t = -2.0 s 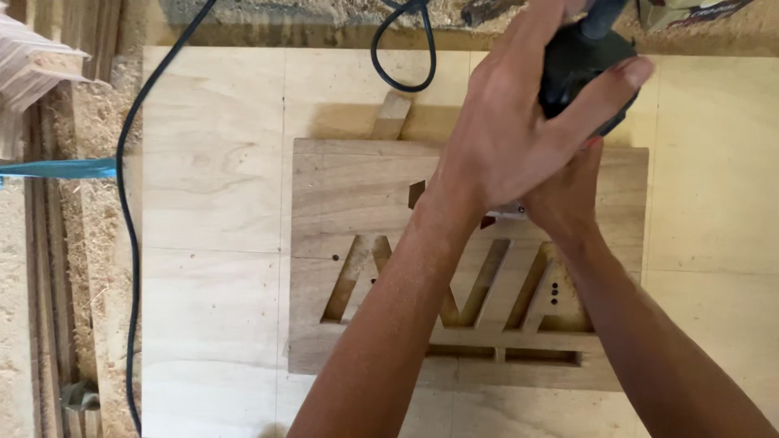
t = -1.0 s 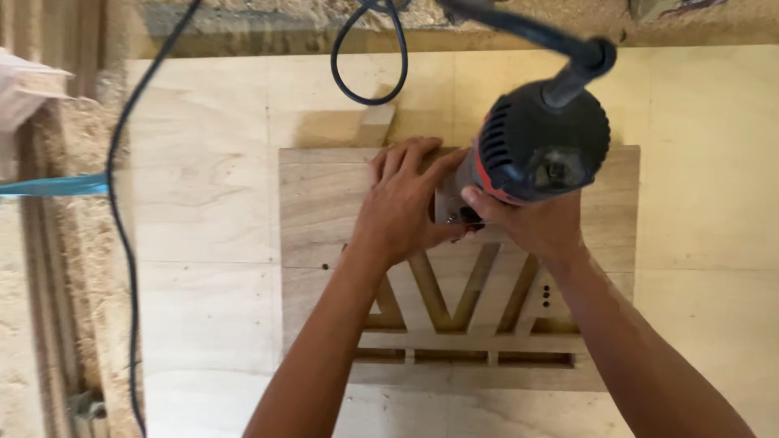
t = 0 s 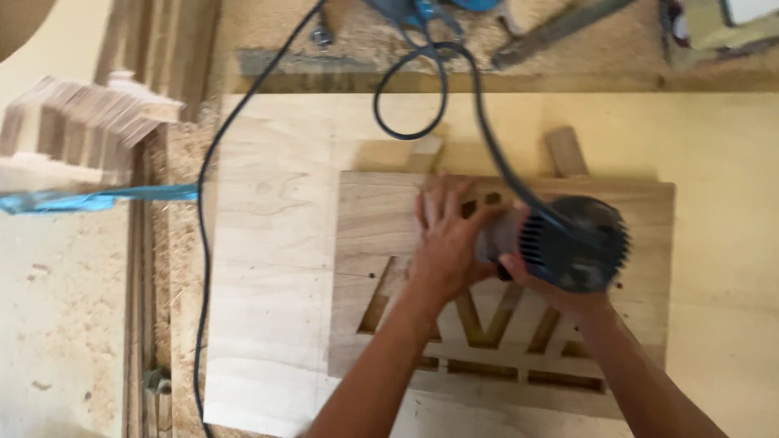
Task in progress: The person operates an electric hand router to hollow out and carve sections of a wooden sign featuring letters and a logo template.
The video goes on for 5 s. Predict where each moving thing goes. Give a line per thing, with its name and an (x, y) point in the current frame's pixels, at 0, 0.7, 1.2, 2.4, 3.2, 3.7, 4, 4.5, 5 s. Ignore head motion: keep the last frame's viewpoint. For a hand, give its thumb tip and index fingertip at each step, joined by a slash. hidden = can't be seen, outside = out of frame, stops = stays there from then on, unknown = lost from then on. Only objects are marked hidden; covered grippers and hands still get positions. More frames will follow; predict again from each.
black and grey corded trim router with red band: (554, 243) (571, 278) (567, 235) (555, 247) (565, 224) (574, 156) (581, 119) (625, 123) (611, 163)
left hand: (498, 272)/(502, 208) (505, 293)/(507, 223) (499, 262)/(506, 185) (493, 271)/(503, 203) (498, 265)/(502, 194) (507, 260)/(505, 198) (520, 245)/(512, 186) (549, 251)/(531, 181) (533, 260)/(527, 190)
right hand: (503, 251)/(521, 222) (521, 266)/(546, 235) (514, 234)/(538, 200) (505, 255)/(527, 211) (508, 245)/(536, 197) (518, 187)/(546, 148) (535, 144)/(548, 123) (569, 150)/(578, 130) (547, 189)/(574, 148)

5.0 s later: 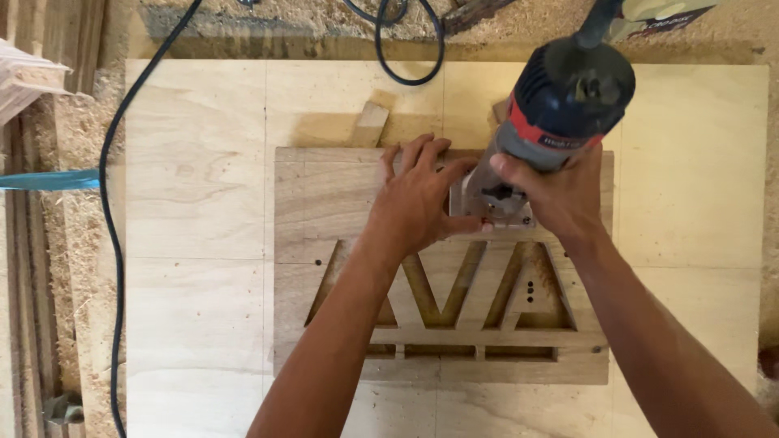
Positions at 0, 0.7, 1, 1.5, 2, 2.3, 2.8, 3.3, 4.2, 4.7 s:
black and grey corded trim router with red band: (550, 131) (537, 186) (527, 203) (526, 224) (532, 196) (522, 192) (539, 190) (533, 187) (556, 93) (472, 163)
left hand: (480, 234)/(472, 163) (479, 239)/(471, 171) (472, 240)/(473, 177) (465, 257)/(466, 187) (461, 236)/(468, 163) (465, 232)/(470, 159) (474, 238)/(477, 167) (469, 237)/(470, 168) (498, 223)/(482, 158) (421, 307)/(398, 223)
right hand: (492, 158)/(515, 116) (485, 214)/(509, 164) (480, 223)/(503, 170) (475, 234)/(499, 182) (475, 220)/(498, 166) (476, 217)/(494, 163) (487, 215)/(511, 178) (484, 214)/(509, 166) (511, 116)/(519, 98) (420, 212)/(434, 171)

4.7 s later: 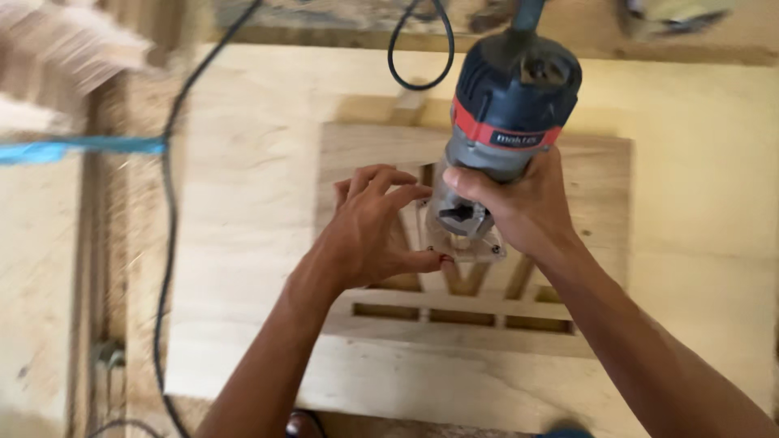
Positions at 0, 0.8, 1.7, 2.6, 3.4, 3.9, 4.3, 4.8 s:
black and grey corded trim router with red band: (502, 136) (438, 181) (438, 255) (453, 329) (407, 322) (422, 318) (445, 316) (454, 310)
left hand: (447, 270)/(429, 195) (405, 270)/(381, 203) (411, 287)/(390, 223) (415, 332)/(391, 270) (378, 316)/(360, 262) (393, 320)/(379, 255) (408, 318)/(390, 254) (419, 316)/(394, 256)
right hand: (453, 176)/(467, 144) (392, 224)/(401, 176) (399, 282)/(407, 226) (417, 329)/(434, 281) (378, 306)/(385, 271) (388, 309)/(398, 265) (400, 320)/(417, 265) (406, 319)/(424, 261)

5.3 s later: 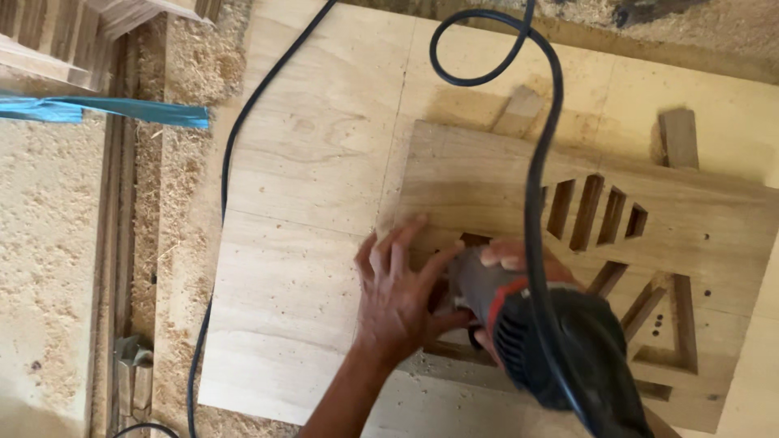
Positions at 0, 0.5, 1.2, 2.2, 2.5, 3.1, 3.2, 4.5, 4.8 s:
black and grey corded trim router with red band: (533, 322) (522, 275) (495, 301) (420, 367) (432, 355) (503, 260) (500, 255) (541, 354) (527, 268)
left hand: (473, 322)/(457, 245) (460, 286)/(452, 214) (449, 309)/(430, 235) (384, 327)/(382, 283) (398, 321)/(392, 270) (446, 282)/(440, 206) (444, 279)/(441, 204) (489, 359)/(476, 288) (470, 294)/(464, 222)
right hand: (483, 333)/(519, 271) (461, 288)/(497, 228) (452, 311)/(468, 262) (409, 344)/(412, 314) (418, 329)/(420, 299) (457, 256)/(467, 219) (456, 255)/(466, 218) (489, 357)/(501, 309) (473, 293)/(492, 235)

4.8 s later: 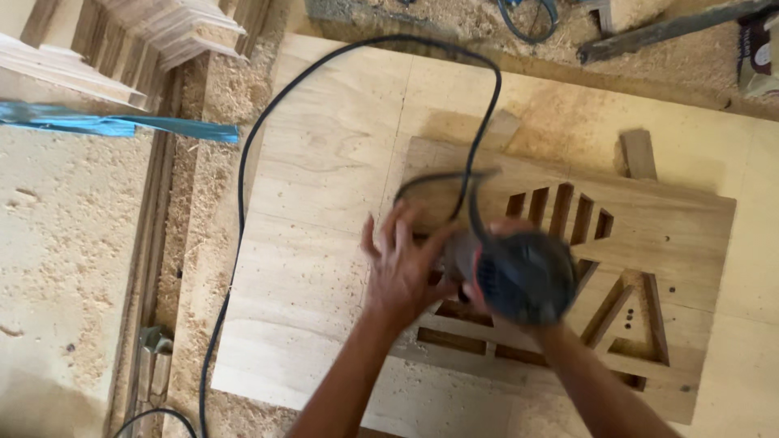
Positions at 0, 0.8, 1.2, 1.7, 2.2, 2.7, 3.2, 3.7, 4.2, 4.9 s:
black and grey corded trim router with red band: (511, 273) (499, 349) (471, 332) (513, 277) (532, 312) (544, 359) (547, 336) (539, 256) (494, 284) (453, 308)
left hand: (460, 298)/(454, 230) (455, 348)/(442, 286) (438, 335)/(438, 275) (459, 305)/(460, 238) (471, 320)/(467, 249) (484, 357)/(472, 286) (391, 211)/(365, 168) (459, 299)/(445, 232) (436, 293)/(436, 235) (415, 299)/(424, 244)
right hand: (464, 296)/(479, 243) (454, 363)/(467, 306) (439, 349)/(450, 292) (465, 289)/(490, 233) (477, 306)/(508, 251) (493, 364)/(525, 310) (493, 324)/(527, 275) (473, 267)/(501, 212) (448, 286)/(470, 234) (412, 315)/(427, 262)

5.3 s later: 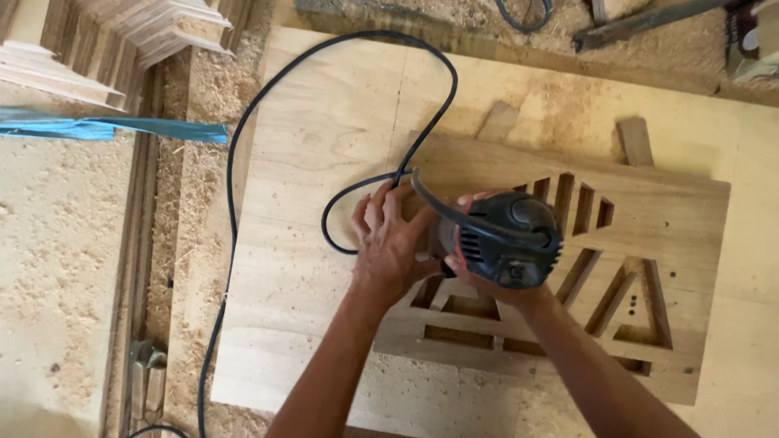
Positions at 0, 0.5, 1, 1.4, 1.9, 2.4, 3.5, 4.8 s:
black and grey corded trim router with red band: (497, 240) (522, 280) (519, 288) (516, 220) (605, 188) (574, 228) (573, 343) (624, 266)
left hand: (443, 270)/(442, 203) (472, 300)/(454, 234) (470, 311)/(456, 243) (478, 315)/(461, 246) (523, 312)/(498, 233) (518, 302)/(500, 232) (520, 346)/(508, 282) (549, 294)/(554, 220)
right hand: (446, 265)/(464, 210) (474, 291)/(490, 239) (475, 296)/(486, 254) (478, 263)/(491, 223) (540, 247)/(562, 190) (525, 269)/(539, 221) (531, 352)/(556, 303) (574, 280)/(618, 229)

